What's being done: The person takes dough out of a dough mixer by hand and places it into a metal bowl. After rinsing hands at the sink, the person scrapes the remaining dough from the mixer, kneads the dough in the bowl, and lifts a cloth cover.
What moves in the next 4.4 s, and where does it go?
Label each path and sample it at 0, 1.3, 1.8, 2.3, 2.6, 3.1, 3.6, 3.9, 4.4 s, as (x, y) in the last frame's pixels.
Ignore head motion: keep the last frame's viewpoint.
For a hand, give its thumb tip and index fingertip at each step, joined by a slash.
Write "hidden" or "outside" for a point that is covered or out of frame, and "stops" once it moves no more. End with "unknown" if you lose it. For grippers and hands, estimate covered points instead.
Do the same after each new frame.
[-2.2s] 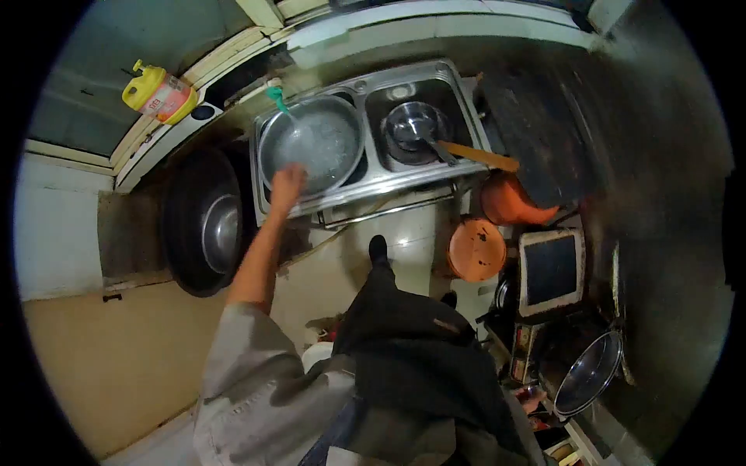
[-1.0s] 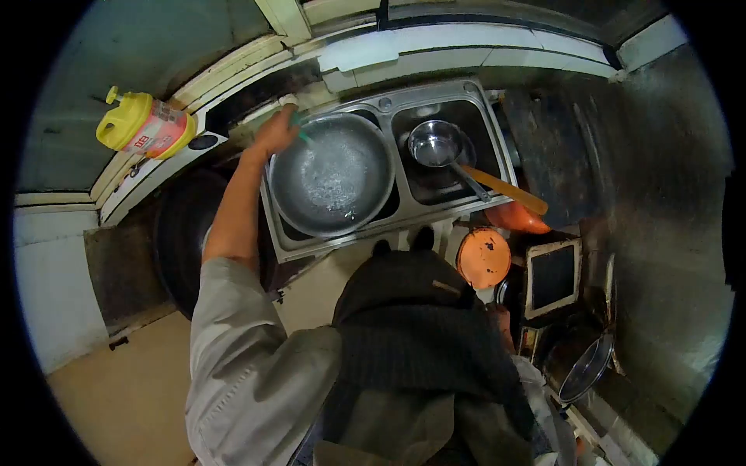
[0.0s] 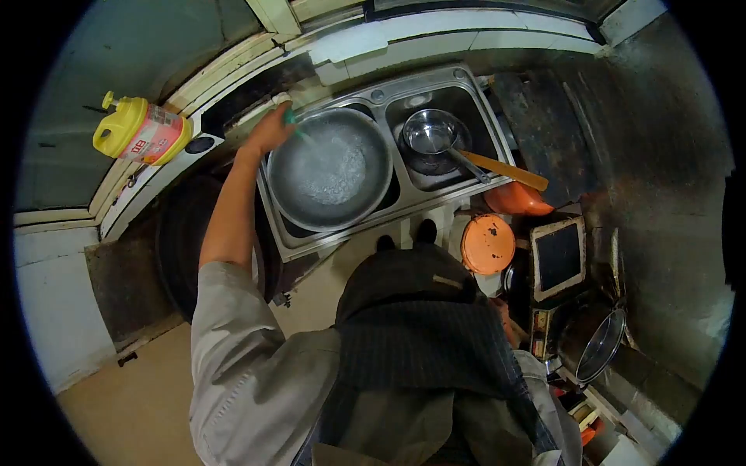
left hand: (292, 127)/(289, 103) (286, 129)/(290, 106) (288, 127)/(291, 106) (303, 105)/(288, 106) (298, 139)/(283, 137) (437, 388)/(435, 383) (511, 403)/(513, 401) (507, 418)/(510, 415) outside
right hand: (487, 300)/(487, 302) (480, 301)/(479, 297) (485, 290)/(484, 288) (490, 241)/(489, 238) (497, 228)/(495, 224) (478, 252)/(468, 249) (429, 386)/(430, 381) (419, 406)/(418, 401) (392, 456)/(393, 452)

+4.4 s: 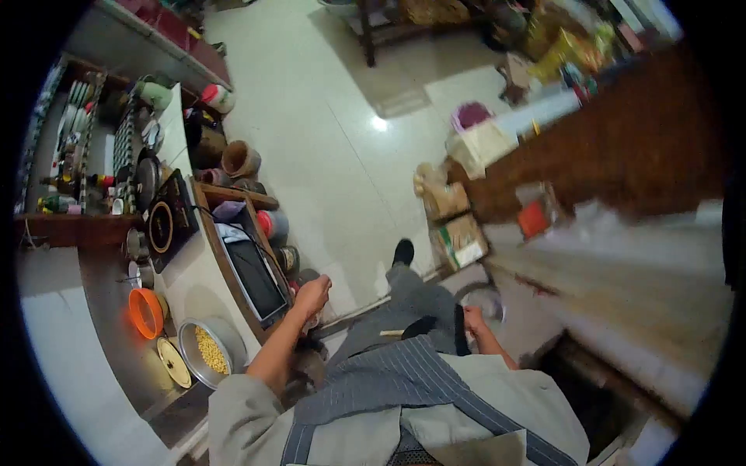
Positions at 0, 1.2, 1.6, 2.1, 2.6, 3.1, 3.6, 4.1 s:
left hand: (329, 285)/(325, 284) (254, 51)/(255, 55) (225, 47)/(225, 51) outside outside outside outside outside
right hand: (463, 306)/(461, 309) (331, 8)/(335, 12) outside outside outside outside outside outside

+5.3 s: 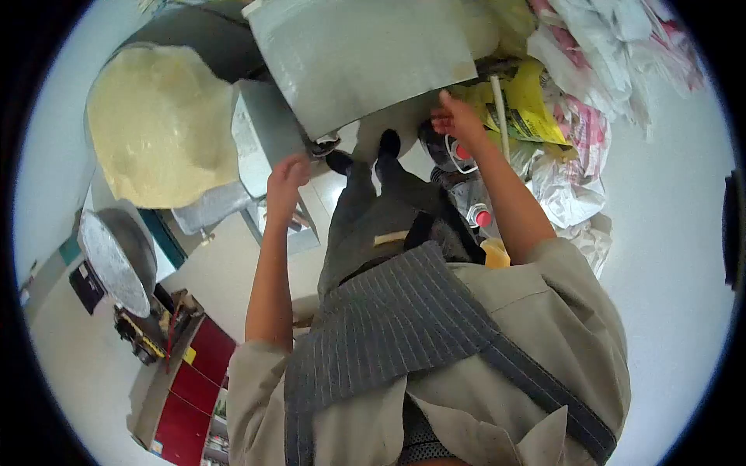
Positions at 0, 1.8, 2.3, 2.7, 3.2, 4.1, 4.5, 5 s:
metal dough mixer lid: (361, 58) outside outside stops
large lump of dough: hidden (339, 22) (343, 43) (355, 51) (365, 62) (357, 52) (344, 76) (331, 48)
left hand: (298, 166)/(302, 160) (343, 51)/(345, 45) (430, 41)/(410, 25) (374, 70)/(354, 49) (339, 52)/(324, 53) (377, 39)/(372, 31) (336, 48)/(322, 48) (305, 25)/(327, 29)

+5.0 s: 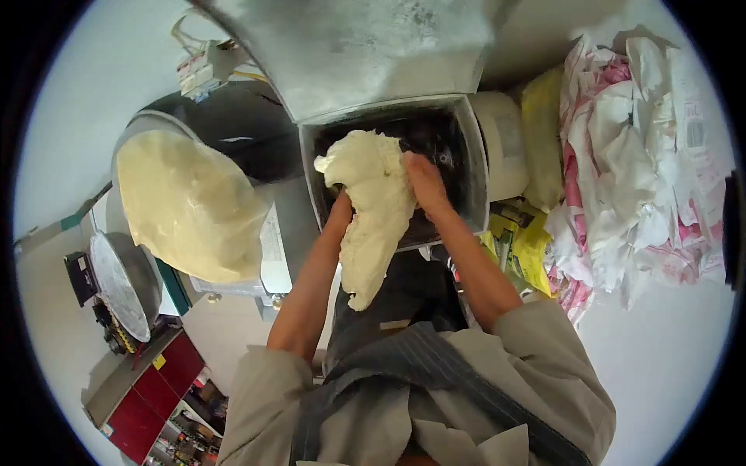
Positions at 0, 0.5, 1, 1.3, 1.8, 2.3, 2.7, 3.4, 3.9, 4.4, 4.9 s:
large lump of dough: (371, 204) (219, 306) (110, 347) (119, 302) (121, 290) (125, 295) stops
ragged medium piece of dough: hidden hidden (370, 185) (370, 185) (370, 185) (370, 185) (389, 172) (381, 174) (385, 170) (162, 341) (106, 315)
left hand: (352, 178)/(371, 179) (214, 274)/(247, 245) (98, 367)/(93, 344) (107, 328)/(117, 319) (123, 300)/(124, 295) (341, 204)/(341, 190) (403, 189)/(404, 154) (379, 180)/(378, 158) (362, 184)/(369, 165) (115, 371)/(98, 355) (107, 333)/(98, 329)
right hand: (410, 157)/(407, 159) (141, 336)/(81, 268) (206, 313)/(187, 279) (252, 305)/(247, 275) (348, 309)/(355, 297) (431, 282)/(432, 278) (454, 288)/(453, 286) (457, 290)/(455, 289) (451, 283)/(452, 280) (287, 284)/(279, 262) (240, 331)/(247, 325)

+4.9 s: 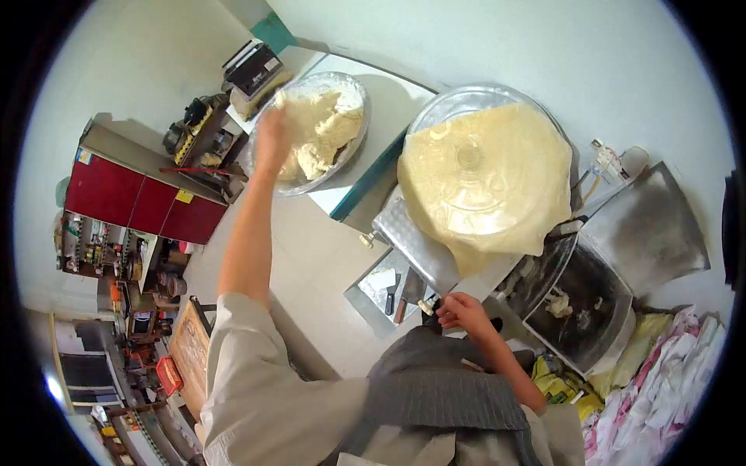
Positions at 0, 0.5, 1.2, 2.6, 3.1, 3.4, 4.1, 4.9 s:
ragged medium piece of dough: (303, 119) (322, 134) hidden hidden hidden hidden hidden hidden
left hand: (294, 126)/(287, 109) (327, 162)/(324, 151) (563, 327)/(568, 319) (556, 324)/(561, 316) (552, 319)/(555, 314) (551, 316)/(554, 312) (550, 315)/(557, 311) (567, 313)/(574, 304)
right hand: (448, 299)/(442, 299) (498, 330)/(493, 334) (533, 375)/(528, 375) (553, 363)/(551, 363) (554, 357)/(552, 359) (531, 371)/(529, 372) (533, 373)/(530, 371) (526, 385)/(520, 383)

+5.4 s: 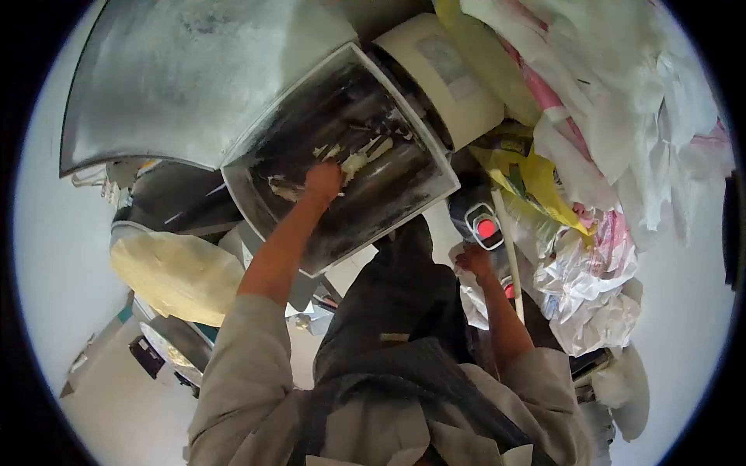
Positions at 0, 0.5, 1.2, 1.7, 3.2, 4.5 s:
small dough scraps: (347, 167) (334, 166) (335, 168) (337, 161) (176, 385) hidden
left hand: (340, 173)/(333, 168) (369, 165)/(371, 156) (329, 174)/(330, 162) (362, 176)/(336, 148) (178, 394)/(174, 389) (312, 200)/(298, 200)
right hand: (465, 247)/(463, 251) (465, 253)/(460, 256) (463, 251)/(458, 254) (464, 249)/(461, 253) (426, 252)/(432, 248) (465, 268)/(467, 269)

